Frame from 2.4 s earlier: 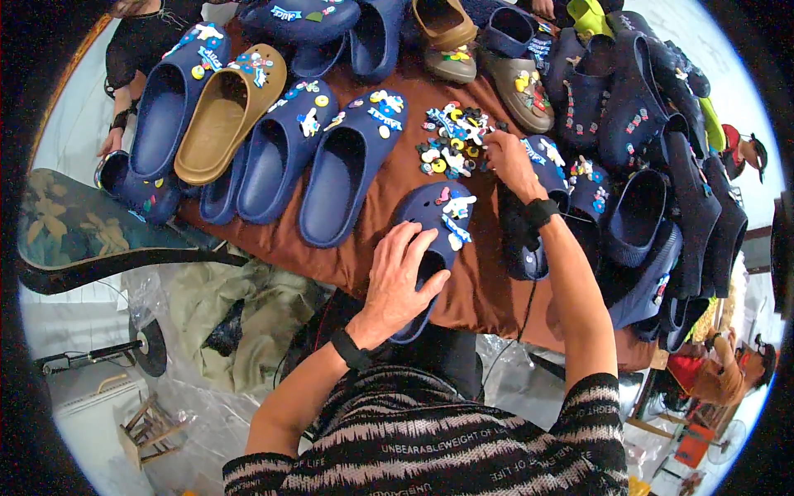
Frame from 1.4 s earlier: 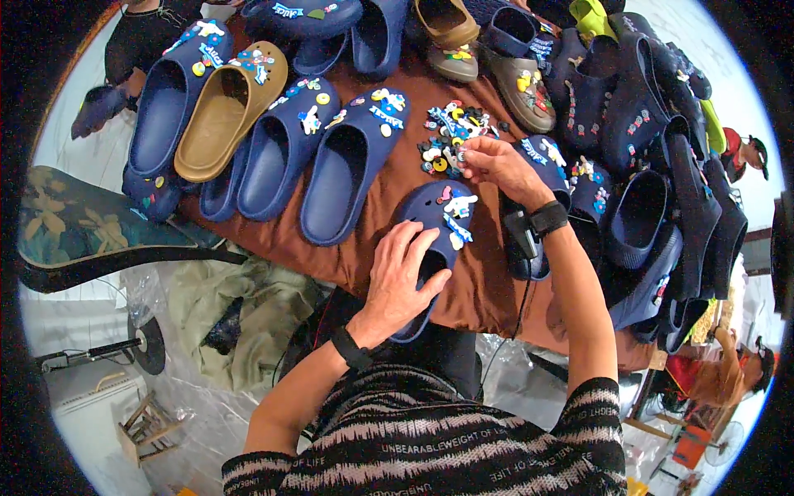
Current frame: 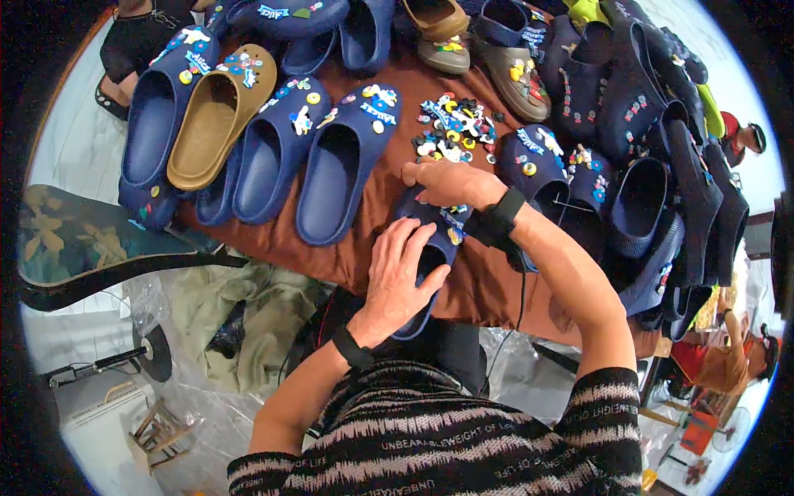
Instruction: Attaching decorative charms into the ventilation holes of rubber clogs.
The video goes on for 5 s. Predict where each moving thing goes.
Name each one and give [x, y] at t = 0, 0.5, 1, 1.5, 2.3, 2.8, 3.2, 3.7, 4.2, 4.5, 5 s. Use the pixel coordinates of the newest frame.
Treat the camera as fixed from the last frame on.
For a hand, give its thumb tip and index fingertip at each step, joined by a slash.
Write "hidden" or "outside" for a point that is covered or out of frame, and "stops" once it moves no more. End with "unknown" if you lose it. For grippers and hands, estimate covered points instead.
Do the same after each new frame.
small red charm: hidden hidden hidden [456, 166] [413, 205] hidden hidden hidden hidden hidden hidden
right hand: [419, 200]/[411, 179] [490, 146]/[490, 146] [484, 146]/[487, 138] [456, 165]/[460, 159] [421, 210]/[413, 203] [421, 209]/[410, 206] [423, 209]/[409, 208] [426, 210]/[426, 208] [428, 203]/[429, 197] stops

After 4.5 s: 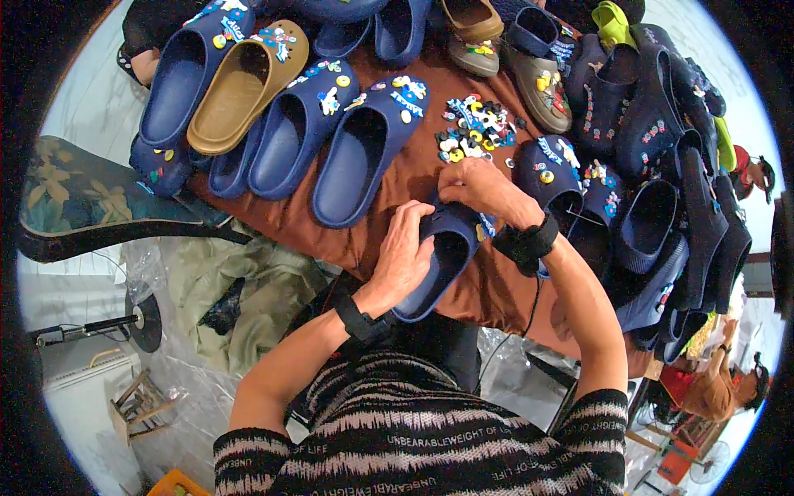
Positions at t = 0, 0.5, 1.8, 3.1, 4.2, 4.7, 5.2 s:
round yellow and white charm: hidden hidden hidden hidden [496, 147] [467, 172] [442, 209]
right hand: [442, 198]/[445, 195] [443, 200]/[446, 195] [444, 198]/[443, 196] [450, 187]/[448, 172] [496, 151]/[494, 155] [466, 169]/[468, 173] [440, 209]/[439, 202]

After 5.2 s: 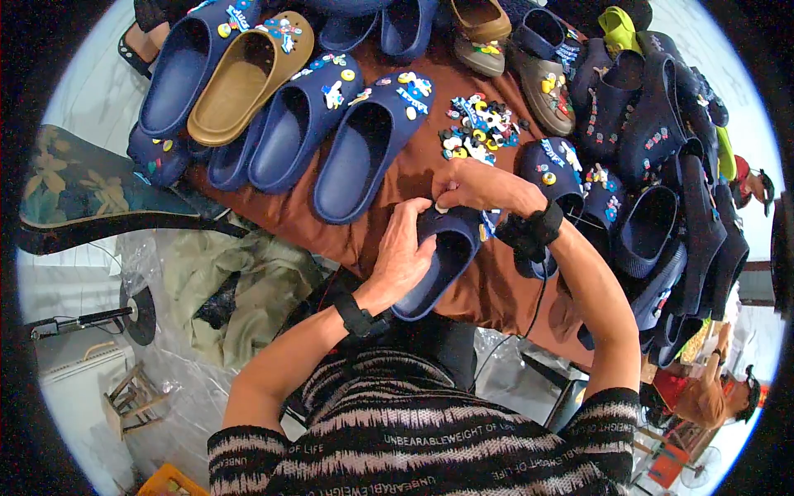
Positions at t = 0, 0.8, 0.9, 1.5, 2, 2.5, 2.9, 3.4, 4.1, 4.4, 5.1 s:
blue flower charm: hidden hidden hidden hidden hidden hidden [488, 143] [473, 156] [435, 203] [434, 214] [439, 218]
left hand: [429, 237]/[425, 202] [428, 238]/[424, 200] [428, 238]/[426, 202] [426, 240]/[430, 209] [426, 241]/[431, 210] [425, 240]/[428, 211] [427, 238]/[440, 205] [421, 238]/[440, 205] [431, 236]/[423, 213] [433, 237]/[423, 212] [430, 238]/[429, 208]
right hand: [440, 207]/[439, 200] [444, 218]/[436, 185] [444, 212]/[440, 183] [490, 171]/[483, 165] [507, 147]/[515, 135] [502, 147]/[503, 137] [491, 147]/[490, 143] [482, 154]/[476, 157] [444, 204]/[443, 196] [446, 218]/[442, 209] [456, 235]/[451, 211]

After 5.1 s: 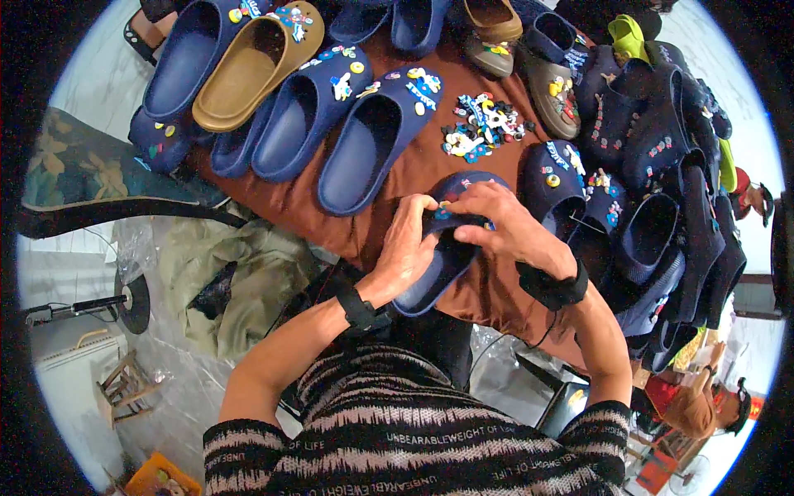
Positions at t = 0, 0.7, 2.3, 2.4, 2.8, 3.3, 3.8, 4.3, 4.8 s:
left hand: [431, 234]/[431, 204] [428, 231]/[437, 199] [437, 230]/[441, 200] [436, 229]/[441, 200] [447, 210]/[437, 203] [441, 208]/[425, 202] [431, 215]/[436, 202] [430, 231]/[444, 206] [429, 231]/[435, 206]
right hand: [459, 232]/[454, 208] [486, 213]/[484, 203] [461, 246]/[466, 217] [461, 247]/[465, 217] [459, 247]/[465, 217] [456, 247]/[465, 217] [458, 244]/[467, 215] [458, 244]/[468, 216] [458, 203]/[451, 195]

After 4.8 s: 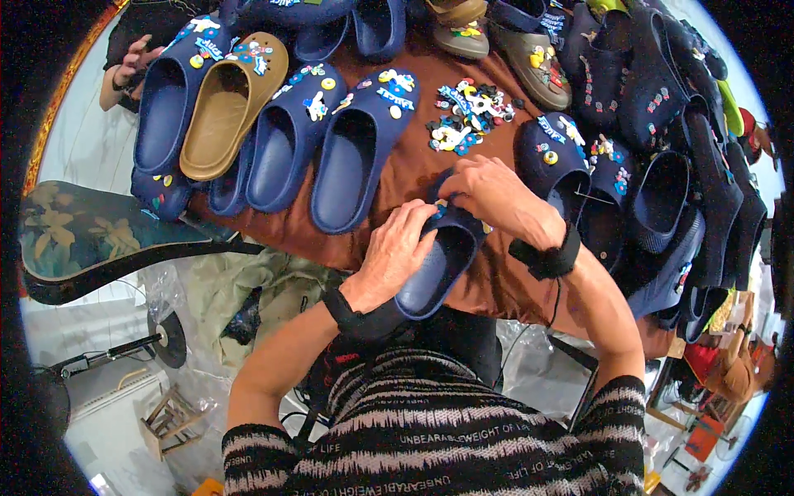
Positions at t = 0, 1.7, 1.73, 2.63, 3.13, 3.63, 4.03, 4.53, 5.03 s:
navy blue rubber clog: [448, 242] [449, 247] [449, 247] [453, 241] [458, 248] [458, 248] stops
blue flower charm: [440, 210] hidden hidden [429, 222] [429, 222] [429, 222] [430, 210] [435, 210] hidden
left hand: [431, 233]/[432, 207] [427, 232]/[440, 214] [428, 232]/[440, 215] [435, 239]/[427, 216] [445, 260]/[446, 253] [446, 254]/[450, 246] [442, 249]/[458, 226] [438, 247]/[452, 226] [439, 247]/[448, 228]
right hand: [454, 200]/[446, 193] [447, 211]/[429, 205] [447, 212]/[429, 206] [484, 192]/[477, 184] [492, 210]/[482, 199] [467, 221]/[453, 215] [461, 219]/[458, 213] [461, 220]/[460, 213] [463, 216]/[453, 212]

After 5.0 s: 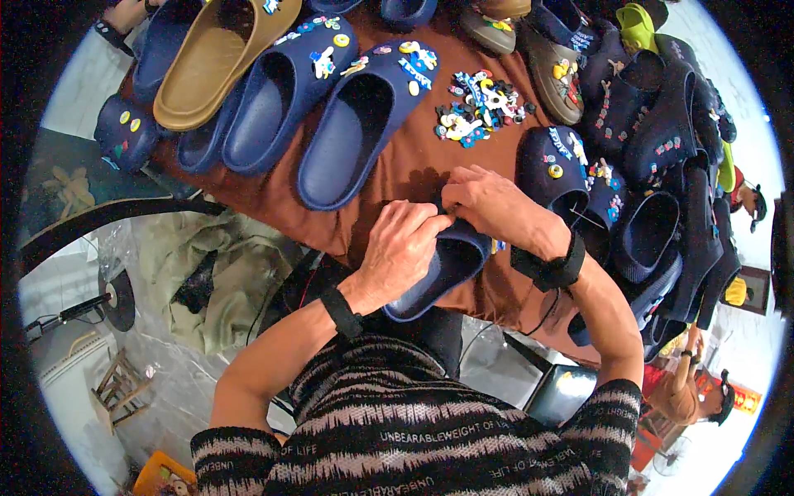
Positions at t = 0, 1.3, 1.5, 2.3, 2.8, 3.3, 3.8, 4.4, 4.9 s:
left hand: [429, 239]/[444, 222] [434, 235]/[439, 220] [434, 233]/[439, 218] [434, 234]/[430, 218] [433, 234]/[431, 215] [435, 235]/[429, 219] [432, 234]/[427, 214] [433, 236]/[425, 220] [449, 219]/[437, 192]
right hand: [459, 211]/[449, 205] [461, 212]/[458, 204] [459, 208]/[454, 198] [454, 211]/[451, 206] [456, 223]/[441, 211] [444, 216]/[442, 210] [452, 223]/[441, 215] [420, 209]/[424, 206] [488, 182]/[494, 188]

